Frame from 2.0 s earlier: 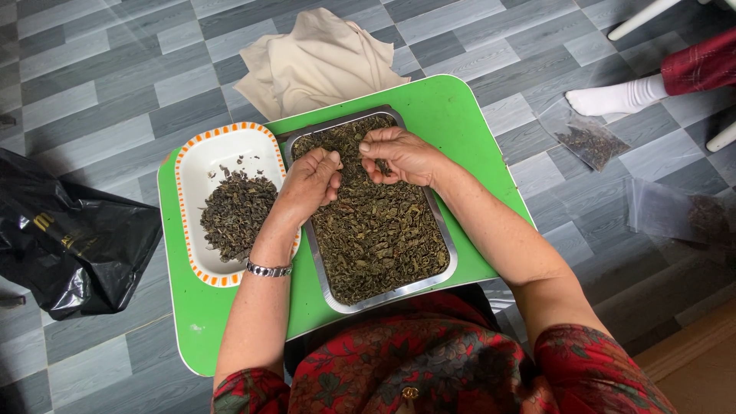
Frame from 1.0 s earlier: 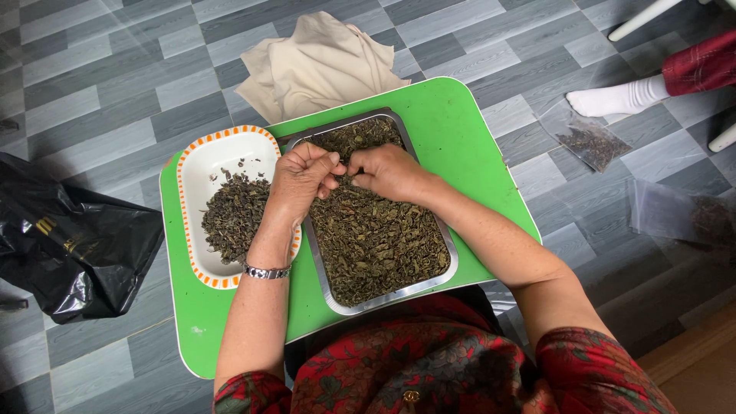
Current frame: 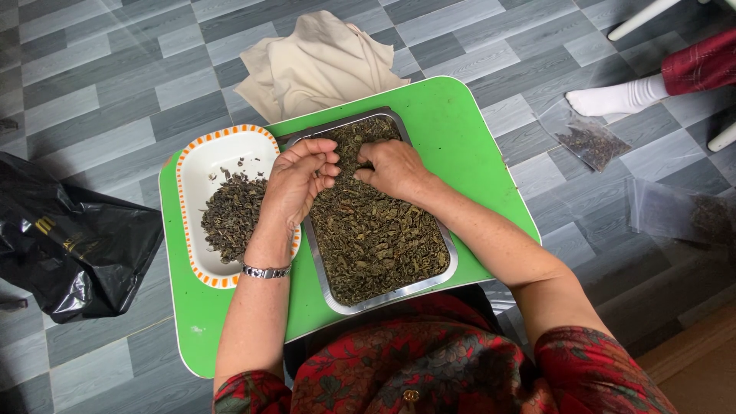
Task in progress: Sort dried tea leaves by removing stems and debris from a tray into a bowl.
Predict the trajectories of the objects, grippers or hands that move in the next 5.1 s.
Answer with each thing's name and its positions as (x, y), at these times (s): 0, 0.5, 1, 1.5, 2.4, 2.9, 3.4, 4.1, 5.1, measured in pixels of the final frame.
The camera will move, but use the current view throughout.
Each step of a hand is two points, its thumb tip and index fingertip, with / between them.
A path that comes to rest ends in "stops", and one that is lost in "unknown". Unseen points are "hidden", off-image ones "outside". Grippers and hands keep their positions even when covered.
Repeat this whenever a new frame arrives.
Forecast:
left hand: (323, 157)/(335, 146) (324, 159)/(335, 146) (361, 169)/(356, 152) (340, 151)/(341, 155) (327, 149)/(326, 148) (324, 155)/(323, 144) (325, 157)/(327, 143) (338, 166)/(349, 158) (338, 184)/(349, 188)
right hand: (358, 175)/(359, 166) (361, 154)/(357, 159) (359, 157)/(360, 163) (368, 159)/(367, 167) (374, 177)/(366, 177) (374, 147)/(366, 145) (370, 175)/(359, 174) (364, 160)/(364, 158) (371, 171)/(370, 176)

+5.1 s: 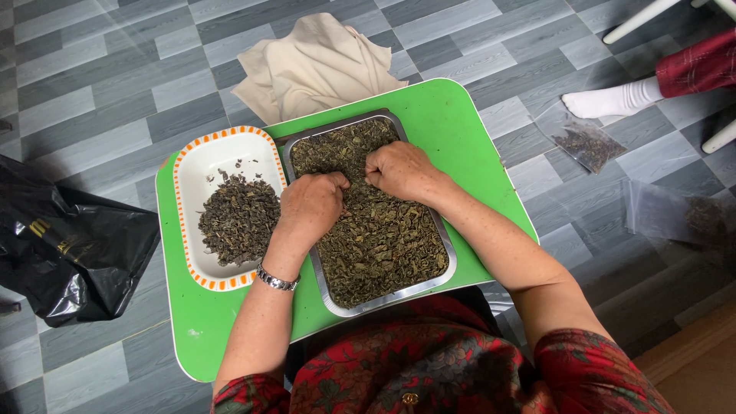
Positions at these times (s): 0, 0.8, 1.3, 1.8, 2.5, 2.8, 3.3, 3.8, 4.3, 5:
small bunch of dark tea stems and bits: hidden (390, 166) hidden hidden (375, 171) hidden hidden hidden hidden hidden
left hand: (336, 187)/(347, 191) (356, 198)/(358, 198) (348, 182)/(350, 184) (346, 168)/(347, 172) (322, 156)/(329, 147) (313, 150)/(328, 144) (337, 169)/(346, 164) (333, 195)/(338, 199) (327, 166)/(334, 171) (324, 174)/(324, 168)
right hand: (368, 174)/(367, 179) (368, 157)/(369, 159) (368, 179)/(360, 182) (371, 184)/(368, 186) (361, 161)/(351, 162) (338, 189)/(334, 197) (364, 191)/(360, 199) (362, 181)/(357, 188) (349, 198)/(328, 194) (355, 196)/(351, 193)

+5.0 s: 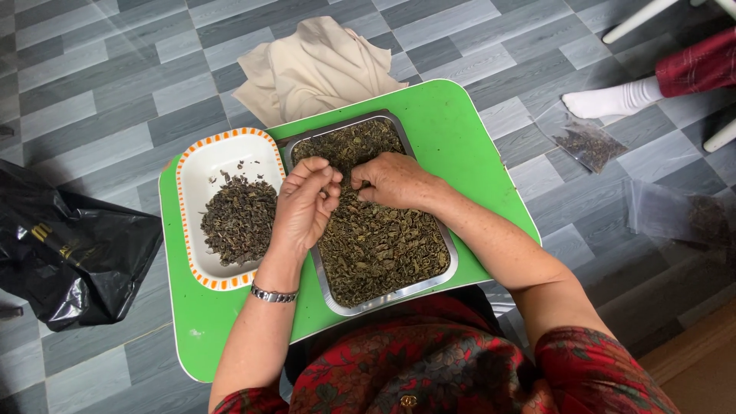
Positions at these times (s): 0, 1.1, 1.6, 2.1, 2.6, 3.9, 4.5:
small bunch of dark tea stems and bits: hidden (381, 170) (364, 169) hidden hidden (346, 183) hidden
left hand: (328, 172)/(327, 166) (328, 171)/(339, 168) (242, 150)/(265, 142) (361, 179)/(363, 173) (365, 183)/(368, 176) (289, 203)/(300, 202) (153, 208)/(178, 173)
right hand: (359, 194)/(355, 192) (365, 130)/(365, 160) (360, 137)/(346, 147) (379, 126)/(342, 150) (380, 129)/(344, 150) (365, 129)/(330, 155) (262, 136)/(223, 160)

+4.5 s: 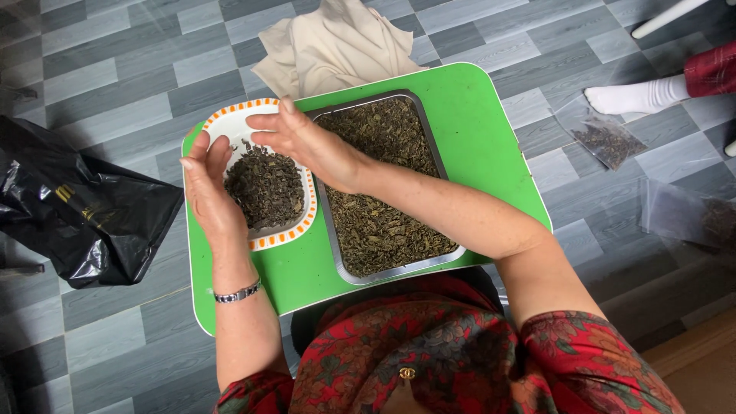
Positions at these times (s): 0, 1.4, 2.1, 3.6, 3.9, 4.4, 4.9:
left hand: (182, 164)/(204, 134) (352, 188)/(348, 174) (355, 190)/(356, 175) (352, 154)/(356, 137) (351, 153)/(354, 137) (351, 163)/(362, 151) (360, 170)/(369, 162)
right hand: (290, 96)/(248, 122) (384, 183)/(389, 187) (387, 178)/(389, 179) (393, 144)/(389, 148) (389, 158)/(386, 164) (376, 207)/(385, 208) (380, 160)/(377, 165)

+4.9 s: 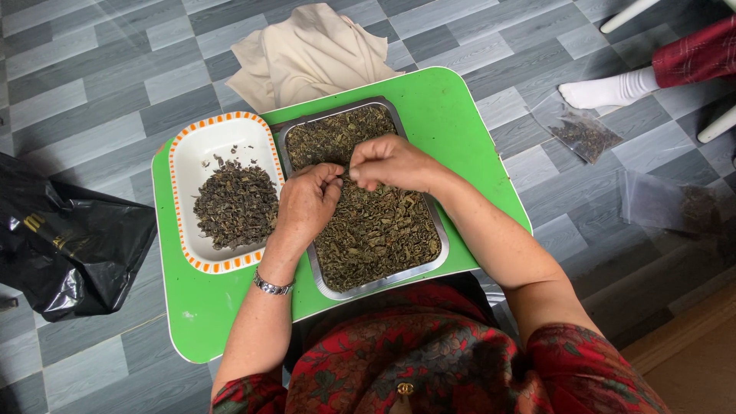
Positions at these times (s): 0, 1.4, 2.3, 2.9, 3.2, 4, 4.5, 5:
left hand: (335, 181)/(344, 172) (338, 190)/(339, 192) (335, 190)/(341, 187) (340, 186)/(347, 182) (340, 189)/(348, 182) (347, 189)/(346, 179) (343, 185)/(342, 178) (331, 178)/(335, 171)
right hand: (354, 170)/(351, 176) (357, 217)/(361, 214) (346, 176)/(342, 183) (349, 159)/(347, 164) (351, 148)/(348, 157) (358, 141)/(344, 146) (365, 128)/(339, 143) (363, 156)/(358, 145)

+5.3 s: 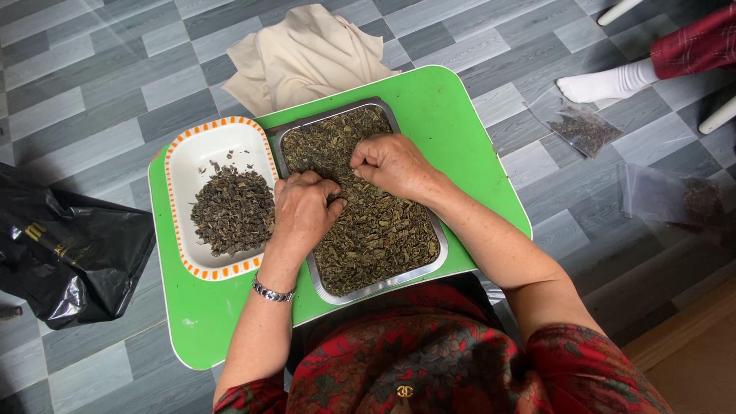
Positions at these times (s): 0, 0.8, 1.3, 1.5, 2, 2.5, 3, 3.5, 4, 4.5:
left hand: (341, 203)/(338, 192) (323, 180)/(325, 181) (319, 183)/(320, 181) (319, 184)/(320, 183) (312, 183)/(311, 180) (311, 183)/(320, 171) (300, 178)/(312, 168) (323, 185)/(327, 172) (342, 189)/(337, 174) (339, 186)/(338, 179)
right hand: (357, 166)/(353, 166) (355, 195)/(356, 203) (348, 167)/(344, 166) (349, 171)/(343, 168) (339, 198)/(332, 193) (345, 207)/(336, 203) (348, 191)/(338, 192) (349, 181)/(342, 184) stops

